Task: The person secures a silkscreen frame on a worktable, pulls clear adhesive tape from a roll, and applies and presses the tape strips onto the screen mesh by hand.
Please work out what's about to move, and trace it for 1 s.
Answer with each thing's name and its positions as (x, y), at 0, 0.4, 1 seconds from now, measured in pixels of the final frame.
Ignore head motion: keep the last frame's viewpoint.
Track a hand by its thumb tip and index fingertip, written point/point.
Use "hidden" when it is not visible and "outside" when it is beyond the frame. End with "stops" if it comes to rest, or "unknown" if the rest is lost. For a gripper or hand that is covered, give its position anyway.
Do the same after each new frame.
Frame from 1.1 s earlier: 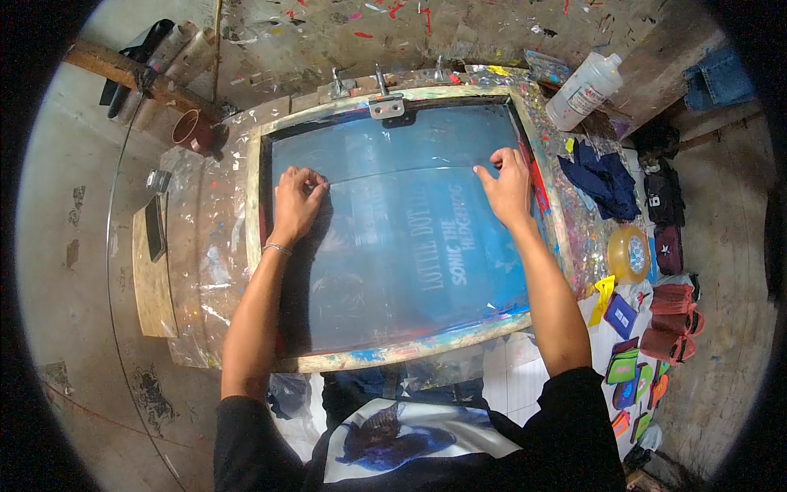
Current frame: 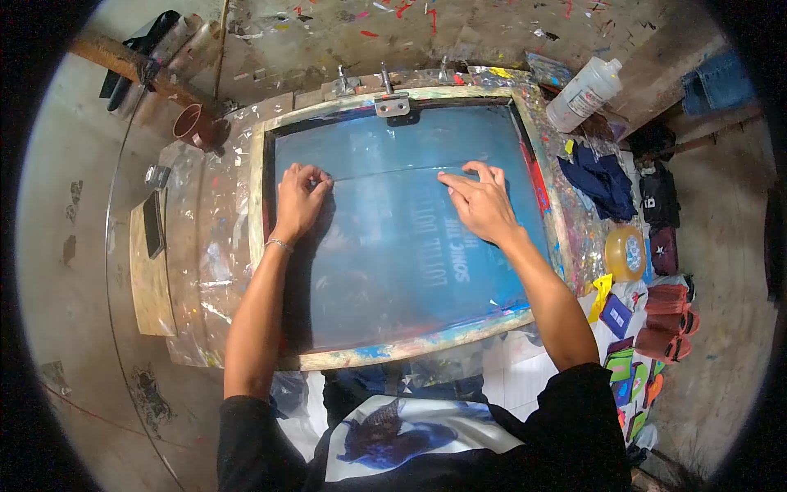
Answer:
left hand: (328, 183)/(322, 181) (328, 183)/(322, 181) (390, 175)/(348, 142)
right hand: (454, 194)/(445, 178) (467, 175)/(460, 161) (427, 174)/(451, 168)

